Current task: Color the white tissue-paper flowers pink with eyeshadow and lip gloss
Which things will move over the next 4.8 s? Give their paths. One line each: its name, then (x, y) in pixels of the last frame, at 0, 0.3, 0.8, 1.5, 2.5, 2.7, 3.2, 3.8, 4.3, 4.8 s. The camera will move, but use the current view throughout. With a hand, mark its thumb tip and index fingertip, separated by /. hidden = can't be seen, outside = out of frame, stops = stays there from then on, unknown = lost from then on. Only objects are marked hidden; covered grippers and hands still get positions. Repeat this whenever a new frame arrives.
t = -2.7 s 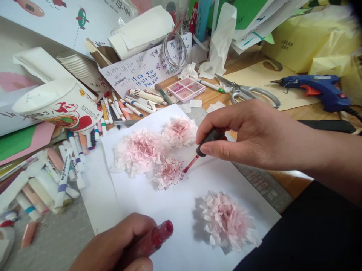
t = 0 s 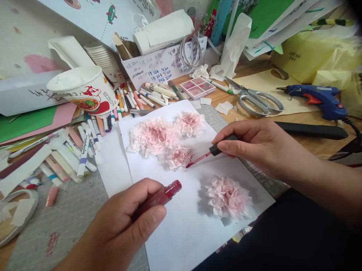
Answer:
red lip gloss tube: (162, 196) (162, 197) (162, 197) (158, 185) (164, 211) (159, 191) (152, 180) (153, 181) stops
lip gloss wand with black cap: (214, 150) (216, 148) (213, 150) (211, 154) (186, 206) (206, 162) (211, 158) (210, 157) (205, 180) (197, 184)
left hand: (168, 201)/(165, 209) (168, 201)/(166, 208) (168, 200)/(166, 207) (156, 191)/(161, 202) (174, 213)/(169, 218) (163, 198)/(161, 205) (155, 185)/(157, 189) (155, 185)/(155, 192) (158, 185)/(153, 199) (158, 185)/(153, 200)
right hand: (213, 146)/(212, 151) (214, 144)/(213, 149) (212, 147)/(212, 151) (211, 156)/(210, 154) (191, 210)/(184, 200) (208, 169)/(205, 165) (212, 157)/(211, 157) (212, 155)/(211, 157) (214, 185)/(206, 181) (209, 188)/(196, 189)

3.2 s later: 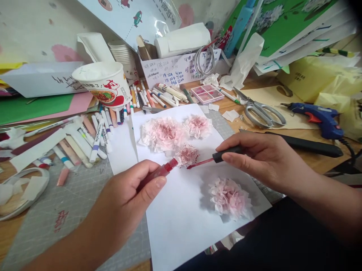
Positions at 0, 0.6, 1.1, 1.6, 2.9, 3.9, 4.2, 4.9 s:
red lip gloss tube: (161, 172) (162, 173) (164, 172) (165, 172) (163, 172) (164, 172) (163, 172) (155, 163)
lip gloss wand with black cap: (218, 157) (217, 157) (213, 175) (206, 178) (207, 179) (212, 178) (211, 177) (204, 180)
left hand: (164, 176)/(163, 181) (164, 176)/(162, 184) (167, 176)/(160, 189) (167, 176)/(160, 190) (166, 176)/(157, 192) (166, 177)/(157, 191) (166, 177)/(159, 191) (159, 165)/(155, 182)
right hand: (219, 157)/(218, 157) (220, 155)/(218, 157) (221, 181)/(214, 176) (216, 183)/(205, 181) (219, 182)/(208, 181) (220, 182)/(215, 177) (221, 183)/(216, 178) (215, 184)/(209, 180)

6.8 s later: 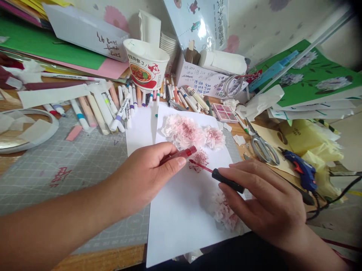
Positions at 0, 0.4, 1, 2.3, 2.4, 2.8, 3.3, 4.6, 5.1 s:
lip gloss wand with black cap: (217, 175) (213, 173) (221, 174) (216, 173) (216, 172) (216, 173) (226, 175) (236, 151) (237, 149)
right hand: (226, 181)/(223, 176) (220, 180)/(217, 176) (229, 178)/(224, 176) (220, 176)/(218, 176) (221, 176)/(219, 176) (224, 176)/(220, 176) (233, 179)/(230, 175) (241, 153)/(240, 149) (241, 152)/(240, 148)

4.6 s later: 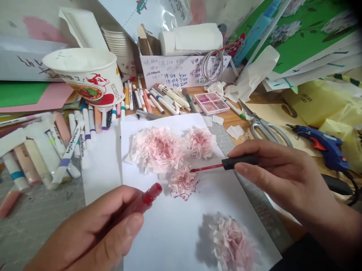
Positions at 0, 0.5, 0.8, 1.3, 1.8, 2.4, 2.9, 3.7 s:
red lip gloss tube: hidden hidden hidden (142, 231) outside (71, 238) (55, 196) (109, 164)
lip gloss wand with black cap: (228, 163) (228, 162) (232, 159) (290, 157) (286, 197) (247, 209) (326, 206) (230, 232)
white paper sheet with pink tissue flowers: (189, 202) (189, 202) (189, 202) (189, 202) (189, 202) (167, 207) (158, 178) (165, 214)
right hand: (236, 166)/(233, 161) (234, 166)/(231, 159) (238, 160)/(236, 156) (311, 153)/(307, 161) (300, 196)/(294, 198) (270, 212)/(240, 189) (339, 200)/(339, 210) (240, 225)/(240, 215)

